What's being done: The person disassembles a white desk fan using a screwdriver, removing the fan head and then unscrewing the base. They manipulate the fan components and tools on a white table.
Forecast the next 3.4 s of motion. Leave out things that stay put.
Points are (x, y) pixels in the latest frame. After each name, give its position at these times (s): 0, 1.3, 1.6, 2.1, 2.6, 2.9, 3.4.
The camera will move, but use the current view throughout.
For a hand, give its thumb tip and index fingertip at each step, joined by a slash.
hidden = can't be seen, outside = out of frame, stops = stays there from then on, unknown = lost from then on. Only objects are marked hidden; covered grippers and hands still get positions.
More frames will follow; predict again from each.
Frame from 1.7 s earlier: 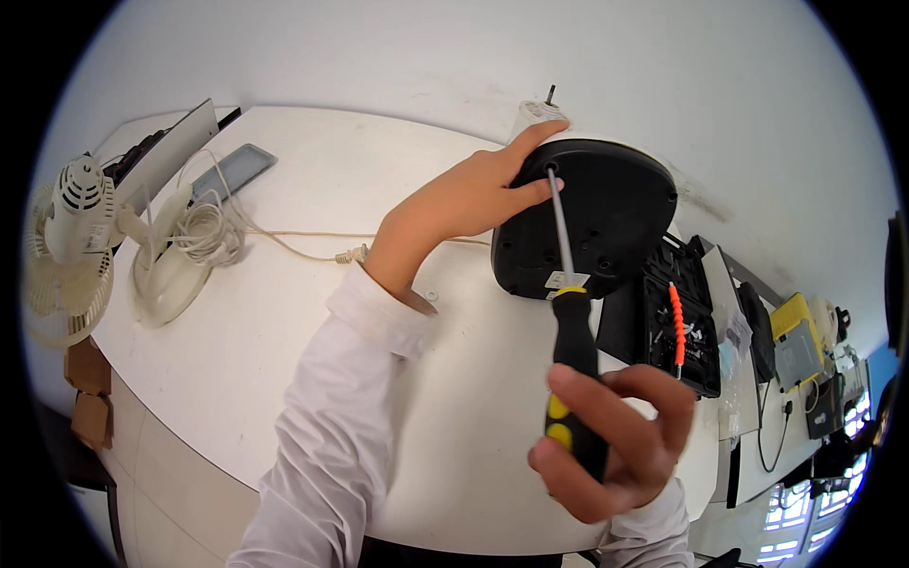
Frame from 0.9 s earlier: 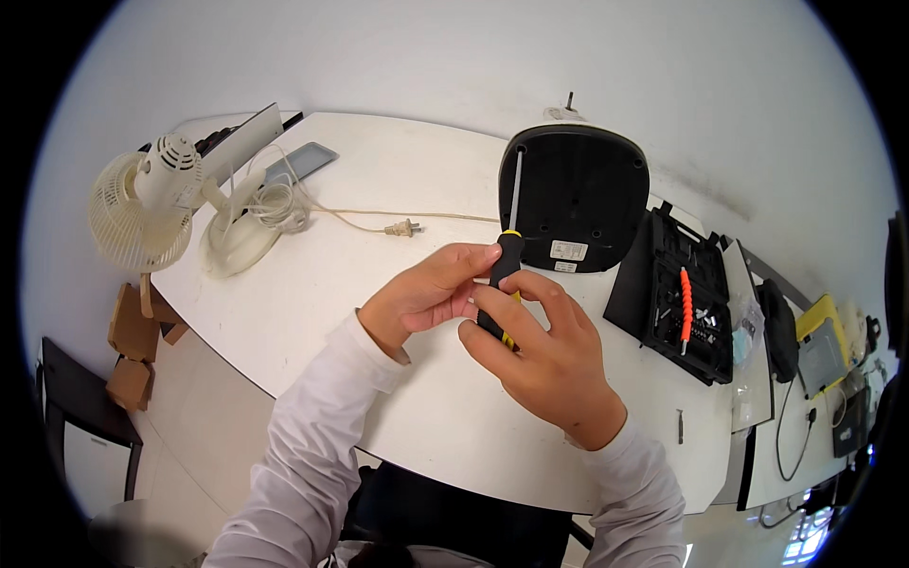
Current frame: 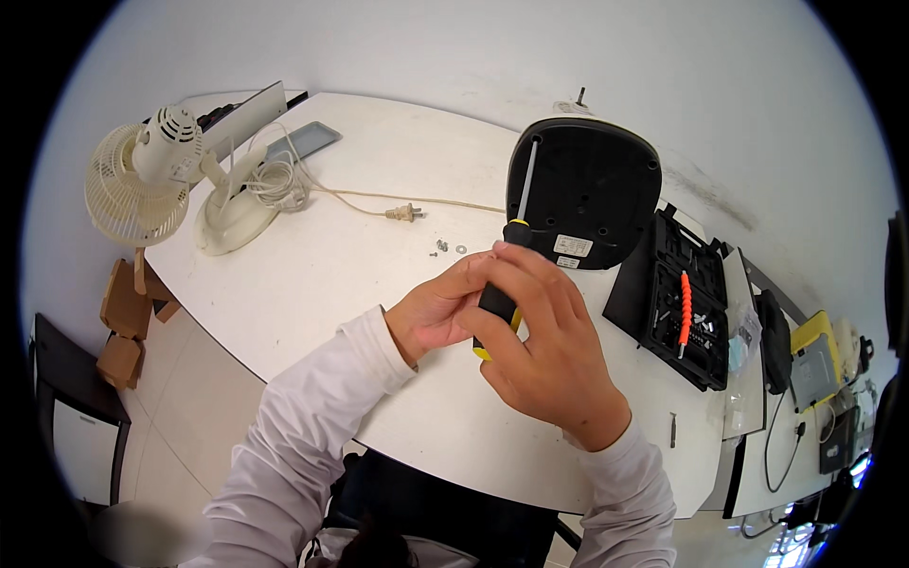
black and yellow screwdriver: (513, 240) (522, 242) (521, 242) (520, 244) (520, 251) (499, 266) (447, 322)
small metal screw: hidden hidden hidden (534, 140) (536, 143) (511, 149) (452, 227)
left hand: (485, 262)/(520, 256) (492, 262)/(537, 254) (485, 261)/(541, 257) (481, 262)/(544, 256) (485, 270)/(544, 264) (465, 254)/(535, 260) (443, 219)/(460, 219)
right hand: (489, 332)/(473, 315) (510, 322)/(486, 314) (511, 325)/(486, 310) (510, 324)/(487, 314) (503, 336)/(481, 326) (483, 364)/(459, 364) (452, 399)/(420, 396)

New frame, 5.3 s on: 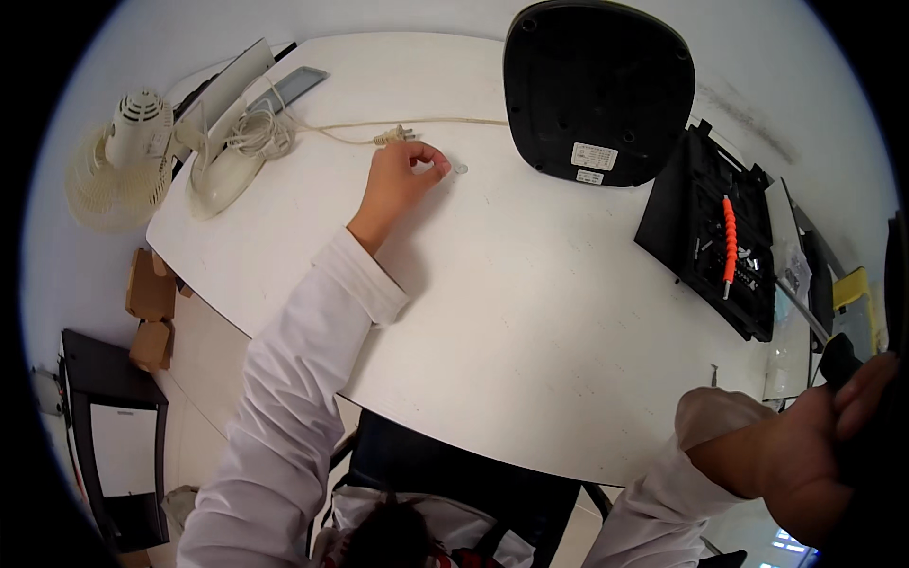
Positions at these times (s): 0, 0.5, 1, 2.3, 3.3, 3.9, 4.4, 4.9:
black and yellow screwdriver: hidden hidden (849, 325) (691, 160) (686, 151) (692, 148) (721, 163) (714, 161)
left hand: (445, 167)/(437, 167) (446, 169)/(445, 168) (434, 154)/(435, 139) (700, 102)/(721, 110) (690, 90)/(711, 96) (690, 92)/(711, 97) (711, 110)/(728, 116) (715, 112)/(724, 111)

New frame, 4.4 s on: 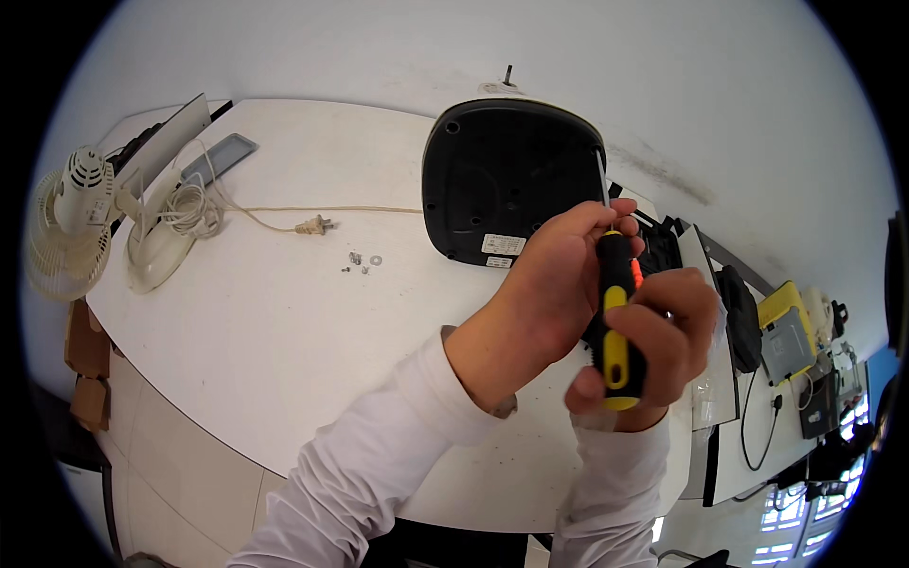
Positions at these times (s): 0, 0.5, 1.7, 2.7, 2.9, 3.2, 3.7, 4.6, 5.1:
black and yellow screwdriver: (614, 264) (606, 265) (644, 250) (634, 252) (632, 240) (639, 254) (670, 260) (634, 279) (631, 252)
left hand: (610, 207)/(629, 206) (614, 210)/(624, 205) (617, 195)/(644, 208) (615, 194)/(639, 205) (615, 197)/(640, 203) (620, 203)/(643, 206) (644, 219)/(670, 245) (625, 242)/(645, 252) (597, 232)/(622, 237)
right hand: (557, 356)/(611, 318) (551, 350)/(591, 317) (598, 347)/(682, 312) (594, 316)/(663, 311) (572, 321)/(646, 288) (622, 387)/(637, 327) (704, 387)/(681, 334) (595, 411)/(617, 320) (590, 391)/(626, 318)

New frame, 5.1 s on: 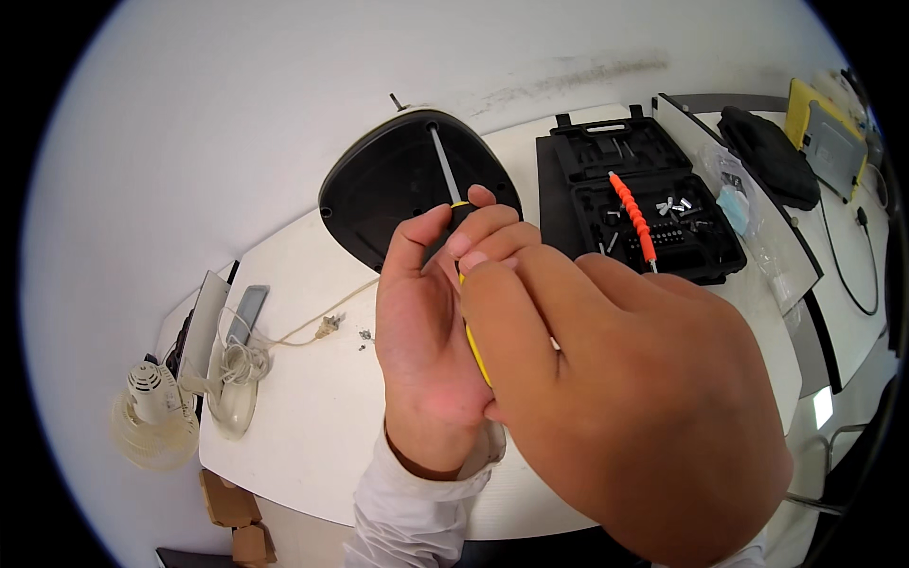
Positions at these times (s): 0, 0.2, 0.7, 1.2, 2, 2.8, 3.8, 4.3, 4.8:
black and yellow screwdriver: (464, 217) (479, 209) (471, 211) (487, 226) (487, 225) (503, 198) (499, 200) (491, 170) (463, 182)
left hand: (441, 218)/(463, 204) (454, 203)/(475, 193) (445, 208)/(468, 192) (445, 203)/(485, 182) (448, 172)/(487, 189) (459, 172)/(534, 172) (454, 157)/(523, 191) (436, 148)/(531, 149) (459, 153)/(526, 154)
right hand: (508, 386)/(459, 304) (524, 390)/(481, 303) (504, 383)/(460, 298) (516, 354)/(483, 266) (513, 363)/(477, 282) (513, 320)/(526, 205) (605, 295)/(529, 230) (596, 266)/(556, 183) (600, 298)/(512, 273)

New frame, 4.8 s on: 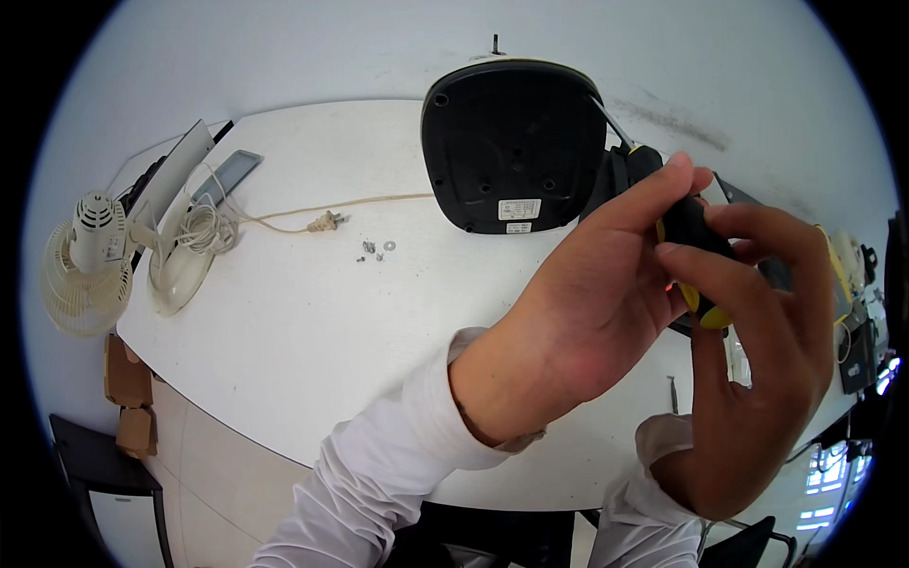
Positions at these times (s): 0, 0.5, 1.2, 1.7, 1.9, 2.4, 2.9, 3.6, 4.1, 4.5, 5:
black and yellow screwdriver: (655, 170) (650, 174) (644, 204) (656, 209) (654, 210) (655, 208) (663, 206) (680, 192) (676, 198) (673, 191) (672, 191)
left hand: (667, 149)/(701, 183) (663, 158)/(697, 191) (638, 170)/(664, 196) (643, 180)/(668, 187) (642, 180)/(669, 187) (639, 175)/(672, 184) (645, 178)/(694, 192) (664, 172)/(703, 204) (668, 190)/(712, 211) (660, 176)/(707, 203) (660, 174)/(707, 202)
right hand: (701, 307)/(687, 263) (641, 310)/(699, 221) (661, 321)/(648, 254) (669, 325)/(657, 264) (669, 325)/(657, 264) (664, 328)/(656, 264) (660, 331)/(655, 256) (682, 304)/(714, 206) (671, 332)/(712, 221) (666, 324)/(711, 203) (671, 319)/(713, 203)

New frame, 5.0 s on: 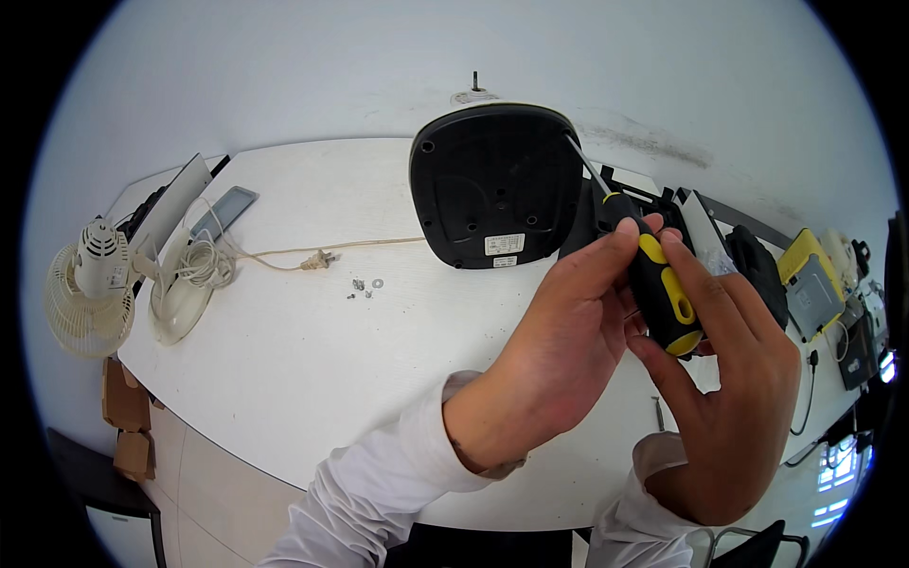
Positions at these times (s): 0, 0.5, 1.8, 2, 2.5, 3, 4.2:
black and yellow screwdriver: (631, 223) (630, 225) (624, 225) (623, 224) (625, 227) (626, 229) (623, 242)
left hand: (618, 209)/(668, 229) (621, 215)/(667, 230) (613, 219)/(653, 226) (614, 219)/(654, 226) (615, 222)/(656, 227) (614, 226)/(655, 230) (606, 217)/(641, 229)
right hand: (637, 344)/(668, 232) (630, 352)/(666, 242) (627, 356)/(656, 245) (630, 356)/(659, 244) (634, 356)/(655, 252) (631, 362)/(656, 252) (647, 347)/(622, 296)

